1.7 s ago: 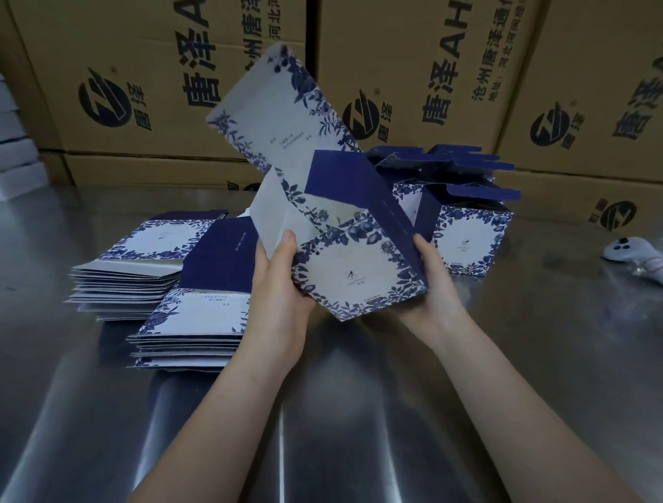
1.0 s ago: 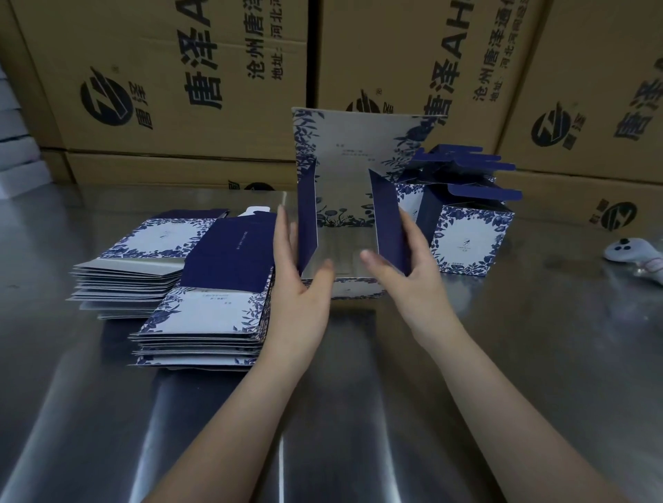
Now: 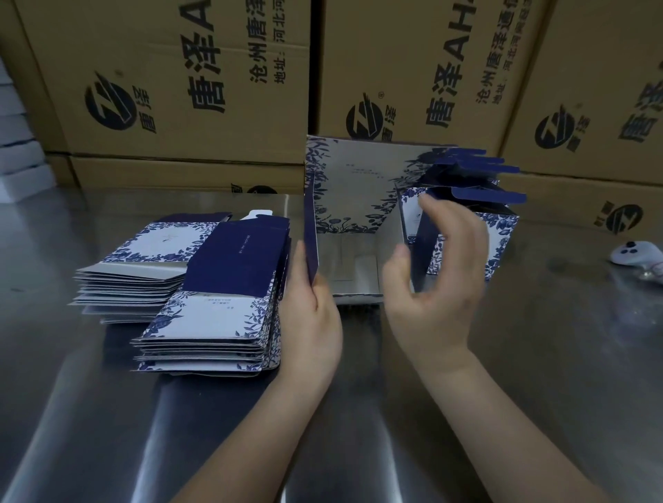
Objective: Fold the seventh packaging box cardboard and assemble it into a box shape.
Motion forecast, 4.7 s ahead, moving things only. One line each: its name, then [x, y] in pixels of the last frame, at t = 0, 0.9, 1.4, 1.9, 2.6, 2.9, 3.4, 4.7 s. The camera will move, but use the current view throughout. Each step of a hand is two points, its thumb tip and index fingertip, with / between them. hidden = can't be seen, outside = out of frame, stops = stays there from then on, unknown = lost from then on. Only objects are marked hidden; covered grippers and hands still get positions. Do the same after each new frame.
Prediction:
navy and white floral packaging box: [357, 244] [375, 240] [372, 242] [371, 242] stops
left hand: [312, 269]/[304, 235] [328, 290]/[318, 252] [326, 289]/[314, 247] [323, 288]/[312, 249] [322, 292]/[311, 251] [322, 291]/[310, 251] [328, 289]/[315, 253] [320, 289]/[309, 252]
right hand: [405, 243]/[418, 203] [330, 262]/[336, 276] [351, 261]/[350, 268] [333, 259]/[343, 253] [323, 276]/[326, 285] [324, 276]/[328, 288] [331, 270]/[340, 283] [318, 275]/[323, 290]

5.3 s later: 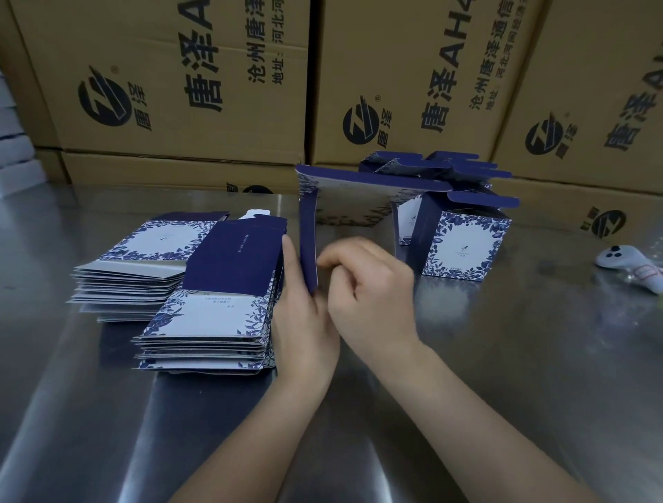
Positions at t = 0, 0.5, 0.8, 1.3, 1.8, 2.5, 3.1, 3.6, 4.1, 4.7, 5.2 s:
navy and white floral packaging box: [354, 228] [358, 246] [373, 259] [372, 290] [374, 297] [368, 297] [368, 295] [369, 295] [367, 297] [368, 302] [363, 296]
left hand: [322, 282]/[279, 232] [312, 273]/[297, 210] [345, 262]/[326, 206] [339, 261]/[344, 233] [333, 268]/[346, 240] [327, 267]/[334, 249] [324, 262]/[336, 243] [313, 237]/[336, 225] [307, 241]/[312, 203] [321, 257]/[317, 240] [315, 255]/[323, 231]
right hand: [347, 258]/[325, 264] [406, 220]/[422, 190] [407, 219]/[394, 206] [397, 229]/[389, 222] [398, 241]/[404, 221] [395, 266]/[388, 246] [395, 261]/[386, 242] [398, 246]/[384, 229] [401, 243]/[399, 216] [400, 251]/[392, 243] [404, 245]/[396, 240]

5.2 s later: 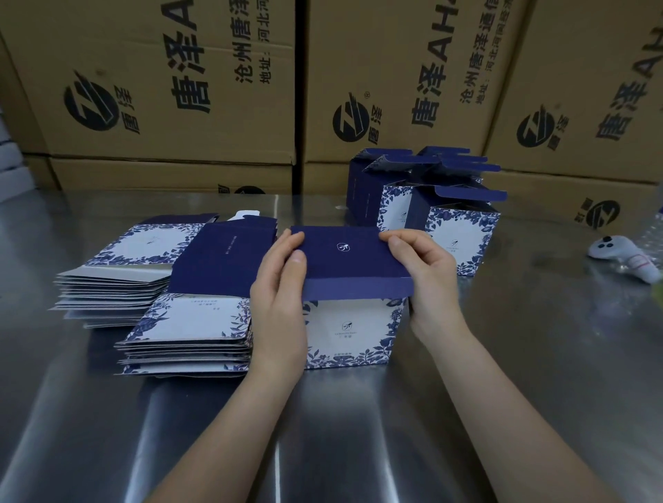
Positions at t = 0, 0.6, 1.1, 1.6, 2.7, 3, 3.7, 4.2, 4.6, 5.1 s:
navy and white floral packaging box: [348, 295] [338, 282] [340, 282] [340, 282] [342, 283] [342, 283] [337, 283] [339, 280] stops
left hand: [297, 255]/[306, 230] [319, 254]/[328, 237] [319, 263]/[326, 253] [320, 265]/[327, 252] [333, 262]/[334, 252] [335, 261]/[339, 250] [320, 260]/[326, 249] [304, 257]/[318, 240] [302, 258]/[315, 233] [296, 257]/[294, 228]
right hand: [389, 242]/[380, 238] [368, 258]/[365, 243] [368, 264]/[365, 251] [368, 265]/[365, 253] [350, 263]/[354, 253] [339, 263]/[346, 251] [355, 260]/[356, 246] [374, 258]/[365, 242] [376, 257]/[369, 247] [373, 258]/[368, 248]

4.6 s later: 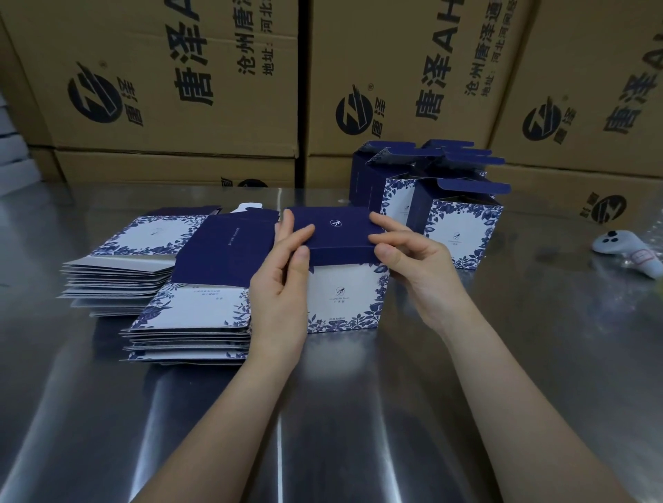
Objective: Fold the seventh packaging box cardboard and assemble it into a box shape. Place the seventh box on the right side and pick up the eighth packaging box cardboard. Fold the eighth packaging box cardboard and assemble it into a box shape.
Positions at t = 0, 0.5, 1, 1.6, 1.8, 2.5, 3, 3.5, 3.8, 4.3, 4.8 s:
navy and white floral packaging box: [340, 270] [338, 268] [338, 254] [368, 224] [363, 218] [348, 203] [354, 203] stops
navy and white floral packaging box: [212, 281] [212, 281] [212, 281] [212, 281] [212, 281] [212, 281] [212, 281] [212, 281] [212, 281] [220, 258] [226, 252]
left hand: [304, 249]/[316, 224] [298, 248]/[296, 219] [307, 264]/[292, 218] [328, 296]/[348, 292] [328, 297]/[349, 294] [331, 298]/[351, 294] [334, 289]/[348, 283] [295, 259]/[311, 245] [264, 232]/[276, 204] [261, 288]/[244, 265] [261, 277]/[259, 259]
right hand: [377, 248]/[370, 238] [374, 249]/[369, 240] [346, 252]/[336, 228] [369, 242]/[373, 195] [369, 233]/[369, 188] [345, 230]/[345, 202] [339, 255]/[328, 232] [350, 286]/[334, 285] [356, 290]/[338, 290] [355, 294]/[336, 291] [351, 295]/[335, 292]

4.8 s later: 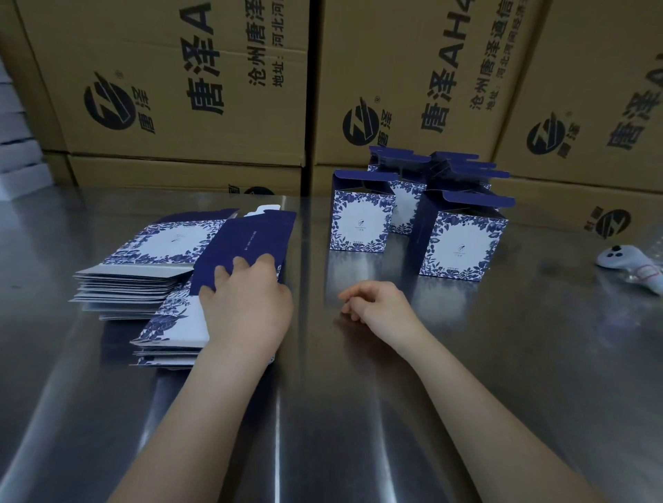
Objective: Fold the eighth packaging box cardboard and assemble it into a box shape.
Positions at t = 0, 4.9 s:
navy and white floral packaging box: [236, 259] [309, 275]
right hand: [356, 304]/[340, 301] [305, 269]/[320, 230]

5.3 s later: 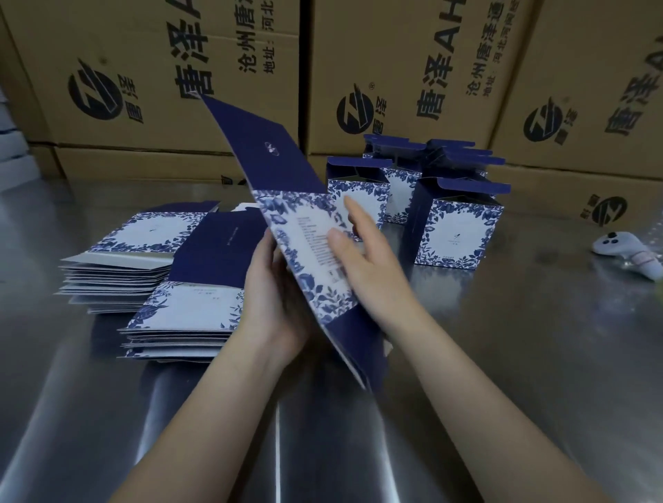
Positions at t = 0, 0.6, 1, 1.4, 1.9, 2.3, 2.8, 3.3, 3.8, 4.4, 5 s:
navy and white floral packaging box: [311, 249] [352, 234] [357, 233] [352, 219] [290, 185] [311, 196] [337, 205] [334, 206] [346, 220] [358, 223] [362, 235]
left hand: [280, 229]/[305, 231] [317, 251]/[296, 213] [339, 271]/[305, 210] [301, 225]/[290, 211] [240, 210]/[266, 207] [257, 221]/[274, 222] [289, 214]/[279, 200] [291, 228]/[261, 192] [318, 245]/[303, 187] [324, 249]/[336, 189] [325, 246]/[330, 201]
right hand: [325, 228]/[340, 192] [399, 211]/[391, 204] [435, 207]/[409, 201] [427, 205]/[416, 183] [374, 245]/[357, 208] [373, 217]/[366, 188] [378, 222]/[392, 201] [374, 228]/[386, 207] [396, 216]/[402, 172] [401, 224]/[419, 159] [387, 225]/[456, 153]

